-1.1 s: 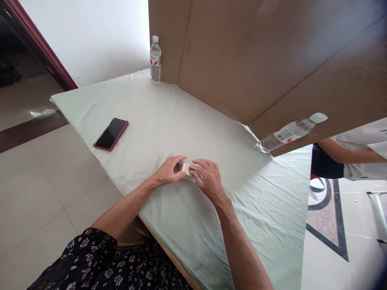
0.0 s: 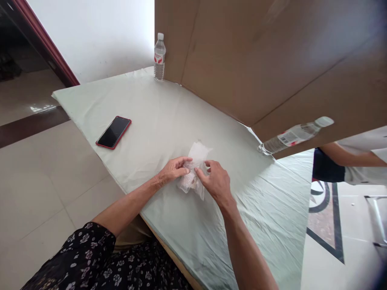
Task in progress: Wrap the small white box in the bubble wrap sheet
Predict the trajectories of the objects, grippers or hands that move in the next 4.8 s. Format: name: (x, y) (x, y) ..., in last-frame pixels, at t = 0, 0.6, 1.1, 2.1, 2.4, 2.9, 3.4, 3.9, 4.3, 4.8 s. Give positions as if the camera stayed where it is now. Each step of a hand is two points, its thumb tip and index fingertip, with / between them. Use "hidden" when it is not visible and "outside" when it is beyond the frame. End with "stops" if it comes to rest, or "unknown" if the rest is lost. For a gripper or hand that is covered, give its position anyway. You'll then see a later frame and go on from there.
small white box with red logo: (191, 180) (196, 172) (196, 173) (234, 184) (238, 183) (238, 183) (209, 174) (194, 172) stops
bubble wrap sheet: (195, 168) (198, 161) (198, 160) (194, 174) stops
left hand: (192, 172)/(194, 162) (172, 160)/(172, 162) (187, 169)/(189, 156) (182, 186)/(187, 165) (183, 186)/(187, 165) (181, 187)/(184, 161) (181, 187)/(184, 161) (181, 186)/(184, 161) (180, 186)/(184, 161) (172, 201)/(183, 181)
right hand: (200, 166)/(204, 165) (217, 165)/(216, 168) (204, 174)/(203, 167) (230, 186)/(239, 177) (208, 183)/(213, 171) (205, 186)/(206, 176) (205, 179)/(211, 167) (189, 175)/(193, 163) (191, 202)/(194, 188) (195, 206)/(192, 201)

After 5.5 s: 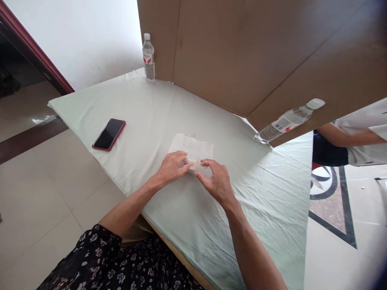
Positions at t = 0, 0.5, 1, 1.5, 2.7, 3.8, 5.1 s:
small white box with red logo: (192, 165) (191, 167) (190, 169) (189, 170) (192, 171) (186, 171) (190, 174)
bubble wrap sheet: (192, 155) (193, 156) (192, 158) (190, 162) (192, 160) (191, 158) (198, 160)
left hand: (188, 165)/(188, 166) (188, 163)/(188, 164) (188, 165)/(187, 163) (179, 178)/(180, 178) (187, 168)/(186, 168) (174, 165)/(175, 158) (185, 171)/(189, 173)
right hand: (197, 169)/(200, 166) (197, 164)/(198, 166) (198, 166)/(198, 168) (199, 183)/(201, 184) (198, 171)/(199, 174) (188, 175)/(184, 171) (194, 178)/(189, 173)

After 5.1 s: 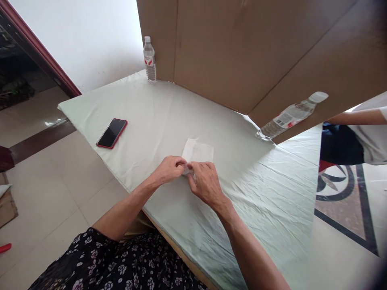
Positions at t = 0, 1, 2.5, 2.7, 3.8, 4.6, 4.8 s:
bubble wrap sheet: (197, 157) (198, 160) (194, 157) (194, 158) (189, 172) (189, 162) (189, 164)
left hand: (183, 168)/(188, 170) (190, 170)/(190, 169) (188, 170)/(195, 159) (188, 170)/(194, 166) (180, 175)/(190, 164) (188, 166)/(191, 158) (187, 167)/(192, 158)
right hand: (192, 174)/(187, 169) (198, 164)/(209, 154) (193, 155)/(199, 150) (192, 152)/(195, 153) (196, 174)/(188, 163) (190, 163)/(189, 160) (189, 162)/(189, 162)

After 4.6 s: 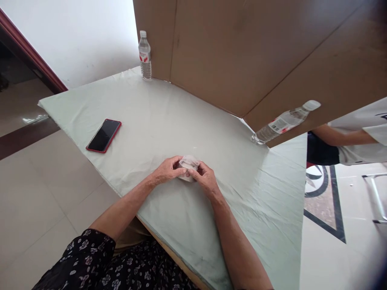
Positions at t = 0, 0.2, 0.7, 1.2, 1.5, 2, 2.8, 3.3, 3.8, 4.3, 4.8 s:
small white box with red logo: (188, 170) (187, 173) (186, 173) (187, 170) (185, 169) (187, 170) (186, 167) (185, 166) (181, 176) (181, 176) (183, 170)
bubble wrap sheet: (189, 168) (188, 169) (186, 172) (186, 170) (185, 170) (187, 171) (187, 166) (185, 166) (186, 170) (187, 165) (192, 159)
left hand: (187, 172)/(190, 162) (187, 173)/(190, 162) (187, 173)/(192, 162) (184, 167)/(188, 165) (183, 166)/(188, 163) (183, 165)/(188, 163) (178, 173)/(183, 151) (179, 173)/(186, 151) (184, 171)/(186, 152) (186, 167)/(187, 156) (171, 159)/(171, 161)
right hand: (189, 168)/(188, 165) (189, 168)/(188, 167) (189, 161)/(187, 162) (189, 162)/(186, 162) (188, 172)/(183, 170) (185, 174)/(187, 161) (194, 169)/(194, 162) (190, 162)/(186, 163) (201, 132)/(199, 135) (191, 161)/(197, 154) (208, 161)/(207, 161)

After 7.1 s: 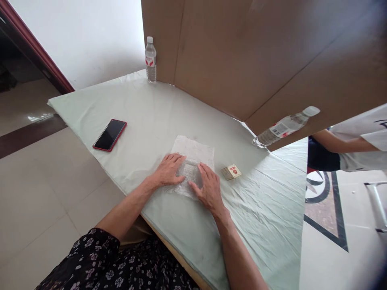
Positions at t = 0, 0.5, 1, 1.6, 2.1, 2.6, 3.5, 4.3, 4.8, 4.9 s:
small white box with red logo: (232, 172) (232, 172) (232, 172) (232, 172) (232, 172) (232, 171) (190, 168) stops
left hand: (183, 177)/(187, 158) (180, 179)/(181, 155) (184, 173)/(183, 156) (181, 170)/(179, 155) (181, 170)/(179, 155) (176, 166)/(176, 154) (174, 167)/(176, 156) (177, 164)/(180, 161) (186, 177)/(188, 164) (188, 175)/(188, 164)
right hand: (191, 180)/(196, 166) (192, 181)/(198, 168) (190, 161)/(191, 152) (188, 149)/(187, 144) (195, 158)/(196, 149) (227, 172)/(233, 163) (190, 173)/(188, 158) (191, 200)/(187, 197) (202, 170)/(198, 171) (201, 164)/(198, 166)

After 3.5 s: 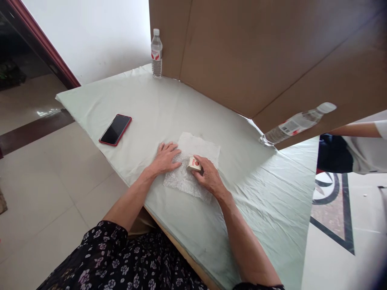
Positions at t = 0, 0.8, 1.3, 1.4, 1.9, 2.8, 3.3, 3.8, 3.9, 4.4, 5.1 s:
small white box with red logo: (195, 164) (196, 164) (196, 164) (196, 164) (197, 167) (193, 171) (192, 171) (192, 172) (192, 172) (198, 172) (199, 174)
bubble wrap sheet: (192, 165) (195, 165) (198, 157) (198, 156) (199, 156) (196, 159) (199, 158) (204, 159) (205, 159) (206, 164) (206, 162)
left hand: (179, 163)/(181, 153) (182, 161)/(185, 157) (191, 174)/(193, 161) (193, 172)/(193, 161) (193, 162)/(191, 164) (176, 165)/(170, 158) (179, 165)/(174, 168) (188, 164)/(186, 164) (189, 165)/(189, 166) (193, 171)/(194, 174) (192, 173)/(195, 175)
right hand: (195, 170)/(193, 155) (195, 196)/(191, 193) (207, 167)/(203, 168) (206, 161)/(203, 163) (204, 162)/(200, 165) (197, 174)/(190, 168) (196, 174)/(189, 168) (197, 175)/(189, 168) (196, 174)/(189, 168) (217, 183)/(222, 176) (205, 169)/(217, 158)

